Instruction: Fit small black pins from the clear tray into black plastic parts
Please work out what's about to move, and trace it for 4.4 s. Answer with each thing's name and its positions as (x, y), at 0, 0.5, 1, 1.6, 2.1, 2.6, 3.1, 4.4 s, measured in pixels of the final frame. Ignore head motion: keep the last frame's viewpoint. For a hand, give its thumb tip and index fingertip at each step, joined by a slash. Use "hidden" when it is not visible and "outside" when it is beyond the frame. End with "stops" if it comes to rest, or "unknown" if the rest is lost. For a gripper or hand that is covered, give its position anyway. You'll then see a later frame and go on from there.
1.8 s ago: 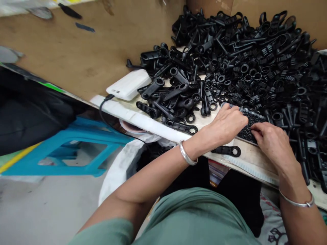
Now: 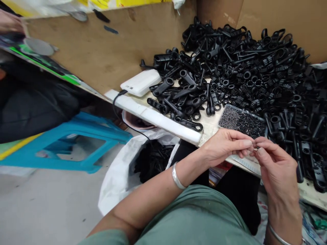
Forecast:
small black pin: (255, 148) (250, 148) (249, 152) (248, 151) (246, 149) (249, 155) (242, 153) hidden
left hand: (259, 145)/(256, 144) (255, 148)/(247, 156) (256, 153)/(245, 161) (252, 152)/(245, 160) (247, 151)/(246, 161) (225, 150)/(226, 150) (226, 151)/(227, 156) (226, 154)/(230, 156)
right hand: (256, 148)/(258, 147) (252, 151)/(251, 149) (251, 154)/(251, 153) (249, 158)/(245, 155) (248, 156)/(245, 155) (251, 157)/(250, 158) (243, 156)/(242, 156) (240, 153)/(237, 152)

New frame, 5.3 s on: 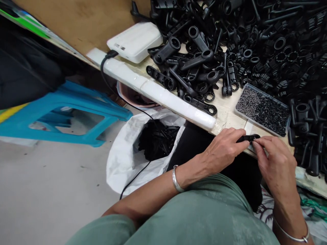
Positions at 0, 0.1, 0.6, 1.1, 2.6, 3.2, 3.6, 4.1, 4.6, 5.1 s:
black plastic ring-ended part: (247, 139) (247, 139) (248, 140) (247, 139) (249, 140) (249, 139) (252, 137) (257, 135) (254, 135) (254, 135)
small black pin: hidden hidden hidden hidden hidden hidden (270, 143) (280, 143) (275, 143) (282, 142)
left hand: (245, 144)/(245, 146) (246, 145)/(246, 146) (246, 145)/(246, 147) (246, 145)/(245, 146) (246, 147)/(248, 146) (243, 144)/(246, 148) (266, 131)/(261, 131) (252, 133)/(251, 139) (262, 115)/(257, 121) (265, 114)/(267, 118)
right hand: (255, 144)/(253, 143) (256, 144)/(253, 142) (260, 149)/(257, 144) (257, 143)/(254, 145) (257, 144)/(254, 145) (258, 145)/(256, 144) (272, 147)/(270, 146) (279, 145)/(278, 145) (276, 145)/(275, 144) (282, 145)/(282, 143)

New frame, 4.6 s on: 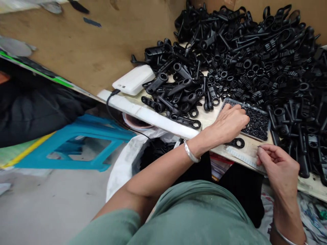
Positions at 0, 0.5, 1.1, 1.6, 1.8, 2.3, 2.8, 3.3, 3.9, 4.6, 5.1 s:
small black pin: (258, 147) (263, 146) (259, 144) (253, 145) (252, 145) (253, 146) (251, 147) (251, 152) (244, 151) hidden hidden
left hand: (242, 122)/(239, 128) (243, 121)/(246, 125) (258, 143)/(254, 138) (257, 148)/(254, 144) (255, 149)/(254, 145) (254, 151)/(255, 147) (251, 151)/(253, 149) (227, 147)/(230, 142) (228, 150)/(233, 148) stops
right hand: (258, 149)/(259, 148) (263, 148)/(264, 147) (256, 148)/(260, 145) (253, 150)/(253, 147) (253, 150)/(252, 148) (254, 150)/(251, 148) (251, 148)/(249, 149) (253, 153)/(252, 155) (246, 153)/(243, 155) (239, 152)/(240, 153) (242, 150)/(240, 153)

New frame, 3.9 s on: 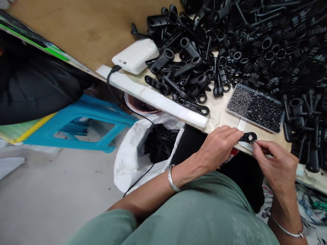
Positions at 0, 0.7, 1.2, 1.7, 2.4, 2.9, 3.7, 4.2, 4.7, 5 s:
black plastic ring-ended part: (246, 137) (247, 137) (246, 137) (246, 136) (247, 136) (254, 140) outside hidden hidden hidden
left hand: (237, 140)/(242, 138) (236, 138)/(244, 137) (237, 138)/(244, 139) (237, 140)/(244, 140) (241, 141)/(245, 139) (243, 150)/(252, 147) (244, 149)/(256, 147) (235, 139)/(245, 141) (219, 95)/(218, 100) (231, 81)/(228, 88)
right hand: (257, 144)/(253, 146) (249, 142)/(248, 143) (252, 141)/(249, 143) (251, 141)/(251, 150) (258, 142)/(266, 131) (255, 142)/(261, 135) outside outside outside (322, 120)/(324, 114)

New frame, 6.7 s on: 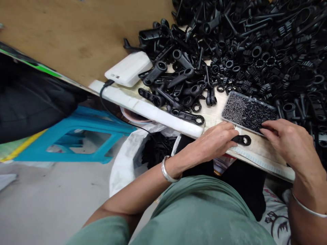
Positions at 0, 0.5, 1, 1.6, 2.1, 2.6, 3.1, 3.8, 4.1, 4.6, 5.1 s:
small black pin: hidden hidden hidden hidden hidden hidden hidden (273, 137) (269, 144) (260, 142) (256, 142)
left hand: (235, 144)/(235, 141) (233, 145)/(235, 143) (235, 147)/(234, 146) (235, 148)/(235, 146) (237, 135)/(236, 135) (236, 114)/(236, 124) unknown
right hand: (263, 129)/(261, 128) (249, 145)/(240, 143) (246, 146)/(242, 148) (262, 150)/(256, 147) (269, 132)/(266, 128) (263, 127)/(259, 127) (268, 127)/(263, 125) (274, 141)/(272, 135) (268, 148)/(269, 143) (259, 146)/(263, 143) (254, 145)/(259, 143)

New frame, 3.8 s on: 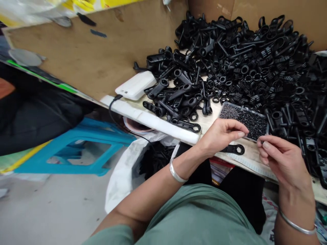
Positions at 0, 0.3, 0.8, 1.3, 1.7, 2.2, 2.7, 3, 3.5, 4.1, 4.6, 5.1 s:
black plastic ring-ended part: (231, 149) (231, 149) (231, 149) (232, 149) (232, 150) (232, 150) (234, 152) (234, 152) (232, 151) (232, 151) (234, 153) (237, 154)
small black pin: (261, 141) (256, 148) (249, 146) (245, 146) (246, 148) (248, 152) (240, 154) hidden hidden hidden hidden hidden
left hand: (245, 135)/(249, 135) (248, 144)/(246, 138) (246, 147)/(241, 141) (246, 150)/(241, 146) (242, 149)/(246, 150) (228, 153)/(232, 147) (227, 154)/(231, 152) (226, 154)/(231, 153) (226, 154)/(233, 158) (226, 155)/(232, 159) (227, 158)/(235, 160) (230, 163)/(238, 163)
right hand: (261, 144)/(260, 139) (255, 151)/(257, 147) (248, 150)/(252, 147) (244, 149)/(249, 147) (246, 151)/(247, 149) (249, 154)/(249, 154) (242, 156)/(241, 158) (239, 156)/(239, 158) (241, 153)/(239, 154) (239, 153)/(240, 160) (242, 156)/(252, 143) (240, 155)/(245, 149)

